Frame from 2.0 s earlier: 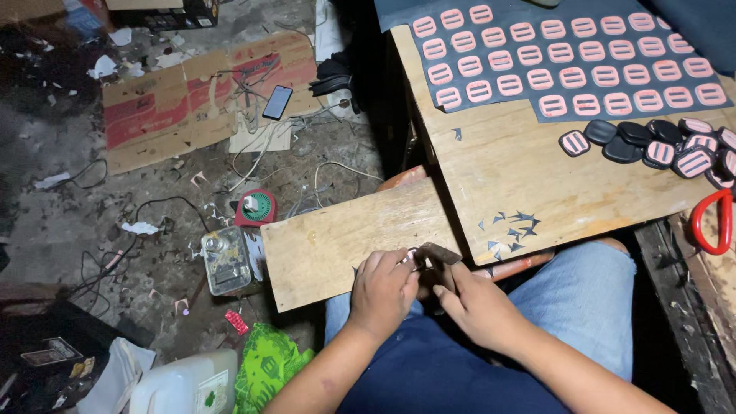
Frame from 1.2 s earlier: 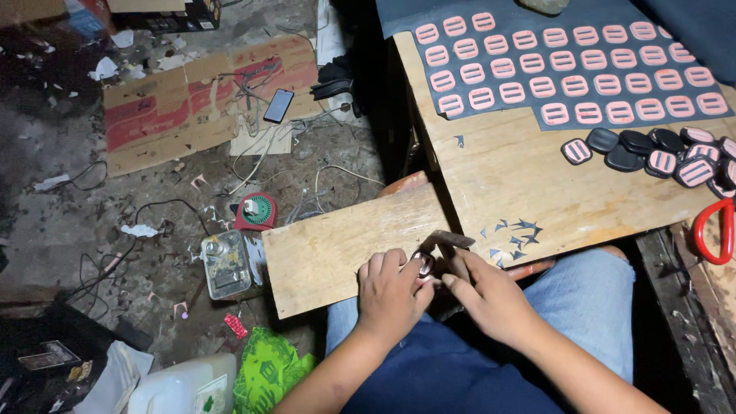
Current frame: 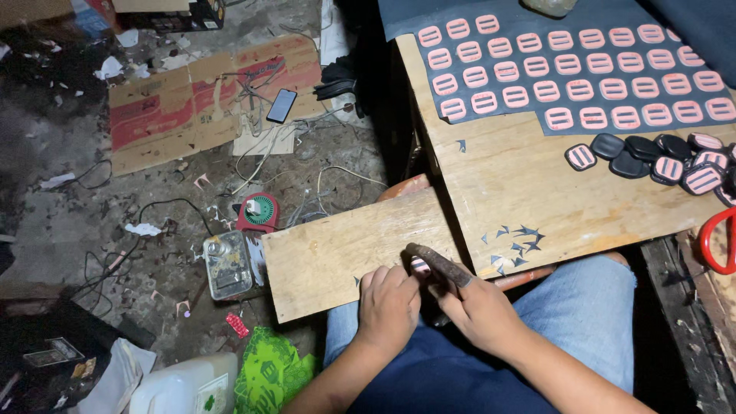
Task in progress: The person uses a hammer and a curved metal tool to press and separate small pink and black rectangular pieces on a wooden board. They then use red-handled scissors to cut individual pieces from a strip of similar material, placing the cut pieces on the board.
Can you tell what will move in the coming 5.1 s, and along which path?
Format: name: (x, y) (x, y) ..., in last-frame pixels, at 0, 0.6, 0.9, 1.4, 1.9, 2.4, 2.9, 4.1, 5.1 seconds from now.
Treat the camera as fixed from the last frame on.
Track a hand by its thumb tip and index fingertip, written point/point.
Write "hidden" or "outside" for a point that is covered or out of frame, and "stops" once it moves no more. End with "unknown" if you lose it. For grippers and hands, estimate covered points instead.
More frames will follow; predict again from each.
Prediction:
wooden-handled hammer: (446, 279) (452, 280) (454, 278) (448, 279) (442, 286) (458, 275) (472, 266) (455, 276) (513, 261)
left hand: (416, 290)/(421, 282) (417, 289)/(421, 277) (431, 299)/(428, 283) (426, 298)/(428, 282) (423, 298)/(418, 297) (433, 291)/(435, 276) (431, 280)/(429, 262) (416, 272)/(417, 262) (434, 254)/(436, 247)
right hand: (438, 292)/(436, 272) (443, 295)/(438, 260) (446, 296)/(455, 281) (445, 291)/(443, 268) (435, 295)/(440, 287) (449, 293)/(461, 286) (464, 281)/(465, 255) (443, 288)/(437, 271) (516, 262)/(504, 256)

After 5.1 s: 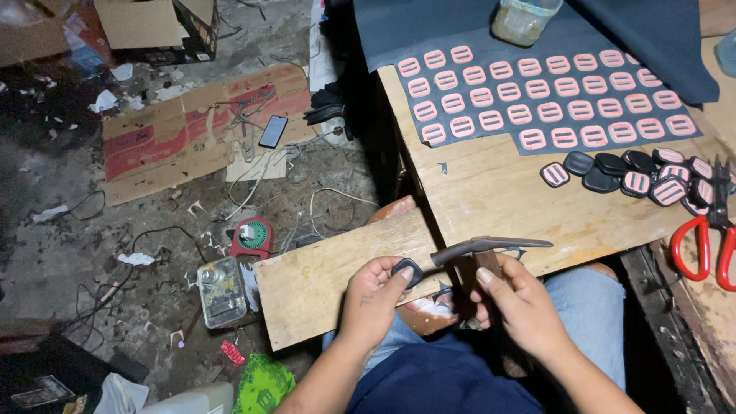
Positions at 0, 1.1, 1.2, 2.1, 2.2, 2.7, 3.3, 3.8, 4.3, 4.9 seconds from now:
wooden-handled hammer: (489, 274) (515, 266) (520, 264) (517, 224) (514, 224) (515, 227) (519, 234) stops
black-wrapped pink buckle: (407, 273) (425, 255) (431, 258) (434, 252) (433, 254) (452, 256) (628, 167) (619, 165) stops
red-handled scissors: (718, 219) (718, 219) (718, 219) (718, 219) (718, 219) (718, 219) (718, 219) (720, 209) (725, 205) (625, 205)
left hand: (408, 271)/(410, 263) (442, 255)/(441, 251) (445, 255)/(448, 253) (440, 254)/(447, 240) (437, 257)/(442, 245) (466, 251)/(468, 246) (496, 235)/(490, 221) (448, 139)/(436, 127) (443, 124)/(441, 125) (538, 167)/(518, 139)
right hand: (485, 275)/(474, 269) (520, 258)/(506, 256) (526, 252)/(513, 251) (518, 235)/(525, 203) (513, 236)/(522, 208) (518, 235)/(522, 216) (683, 151)/(707, 137) (712, 225)/outside (723, 218)/outside (640, 223)/(682, 206)

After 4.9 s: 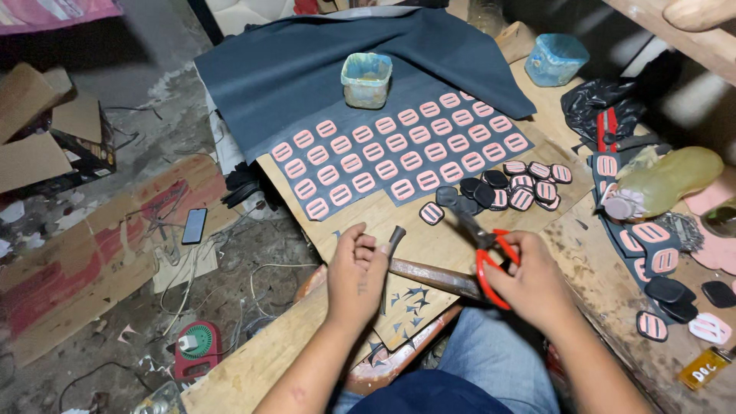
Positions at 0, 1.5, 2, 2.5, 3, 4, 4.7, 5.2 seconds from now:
red-handled scissors: (484, 241) (568, 218) (561, 215) stops
plastic bottle of yellow liquid: (667, 182) (667, 182) (667, 182) (677, 169) (728, 170) (470, 228) (463, 225) (460, 233)
dark strip with four pink buckles: (655, 245) (655, 245) (678, 219) (702, 189) (729, 157) (433, 257) (438, 242) (440, 265)
pale rectangular whetstone: hidden hidden hidden hidden (679, 163) (438, 217) (440, 206) (421, 217)
left hand: (385, 250)/(365, 227) (338, 293)/(340, 291) (334, 301)/(338, 305) (338, 305)/(339, 305) (339, 305)/(339, 304) (446, 282)/(437, 269) (381, 257)/(364, 247) (419, 263)/(427, 261)
right hand: (485, 267)/(512, 242) (568, 243)/(596, 227) (619, 230)/(663, 202) (634, 204)/(638, 175) (710, 183)/outside (455, 304)/(453, 261) (460, 287)/(459, 250) (466, 296)/(469, 259)

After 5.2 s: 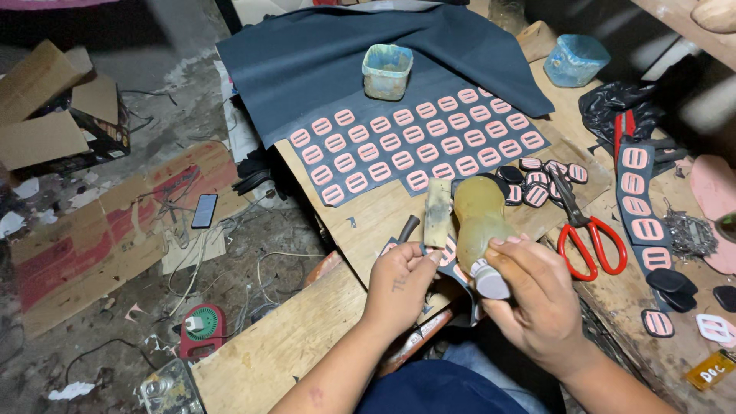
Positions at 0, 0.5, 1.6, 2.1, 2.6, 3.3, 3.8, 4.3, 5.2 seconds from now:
wooden-handled hammer: (405, 233) (405, 233) (405, 233) (405, 233) (405, 233) (405, 233) (427, 253) (473, 231) (479, 242)
plastic bottle of yellow liquid: (481, 228) outside outside outside outside hidden hidden hidden hidden
dark strip with four pink buckles: (451, 262) (430, 271) (428, 274) (425, 274) (405, 292) (416, 294) (367, 226) (382, 215) (381, 217)
single pink buckle on dark backing: (390, 247) (390, 247) (390, 247) (390, 247) (390, 247) (390, 247) (390, 247) (387, 249) (375, 273)
pale rectangular whetstone: (437, 213) (461, 226) (461, 226) (461, 226) (461, 226) (612, 169) hidden hidden hidden
left hand: (435, 255)/(444, 255) (406, 256)/(412, 251) (407, 259)/(410, 255) (400, 260)/(405, 257) (376, 284)/(378, 270) (390, 289)/(394, 276) (340, 245)/(338, 229) (385, 251)/(358, 227) (384, 276)/(383, 261)
right hand: (484, 289)/(492, 252) outside outside outside unknown

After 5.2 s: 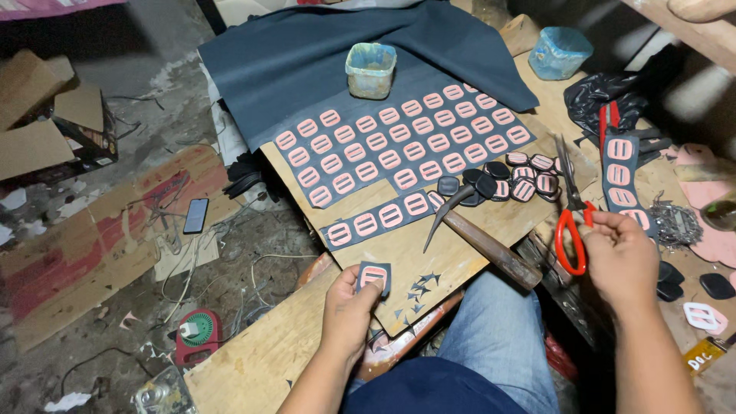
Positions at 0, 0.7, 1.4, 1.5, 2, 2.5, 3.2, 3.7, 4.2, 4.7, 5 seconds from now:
red-handled scissors: (574, 205) (416, 315) (420, 313) (420, 314) (426, 317) (427, 318) (422, 314) (430, 316) stops
single pink buckle on dark backing: (373, 278) (369, 287) (382, 293) (381, 294) (375, 299) (366, 293) (380, 296) (377, 298) (384, 304) (383, 302) (378, 297)
left hand: (381, 282)/(379, 266) (369, 286)/(379, 283) (384, 292)/(392, 290) (383, 293)/(391, 290) (379, 298)/(389, 295) (369, 290)/(374, 286) (383, 292)/(391, 289) (382, 298)/(381, 291) (389, 307)/(392, 296) (389, 305)/(393, 296) (383, 301)/(389, 290)
right hand: (584, 229)/(584, 219) (411, 340)/(402, 326) (413, 338)/(405, 325) (413, 338)/(404, 325) (430, 345)/(422, 337) (432, 346)/(428, 341) (423, 332)/(412, 331) (435, 341)/(430, 340) (424, 342)/(414, 329) (426, 336)/(416, 330) (431, 335)/(425, 335)

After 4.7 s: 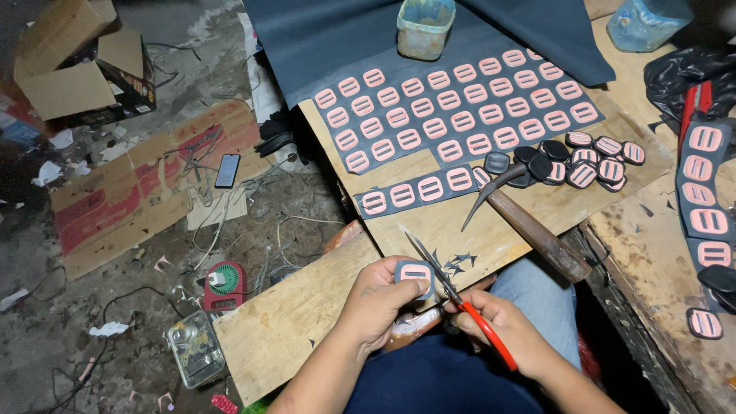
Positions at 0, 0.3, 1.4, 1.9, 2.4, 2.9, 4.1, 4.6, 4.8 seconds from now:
red-handled scissors: (454, 296) (457, 297) (462, 298) (472, 294) (474, 292) (453, 300) (444, 304) (448, 305) (456, 311)
dark strip with four pink buckles: (416, 191) (416, 191) (416, 191) (416, 191) (416, 187) (405, 222) (408, 228) (405, 239) (408, 245)
single pink buckle on dark backing: (415, 278) (410, 272) (413, 279) (418, 273) (400, 171) stops
left hand: (423, 282)/(429, 273) (417, 277)/(424, 267) (414, 284)/(427, 274) (417, 276)/(422, 258) (389, 202)/(368, 178) (381, 247)/(370, 234) (368, 244)/(363, 233) (374, 244)/(377, 244) (390, 248)/(384, 237)
right hand: (458, 318)/(446, 310) (463, 318)/(455, 318) (468, 323)/(459, 317) (479, 318)/(483, 326) (474, 311)/(473, 318) (456, 318)/(454, 326) (449, 322)/(451, 335) (455, 326)/(462, 340) (469, 335)/(472, 344)

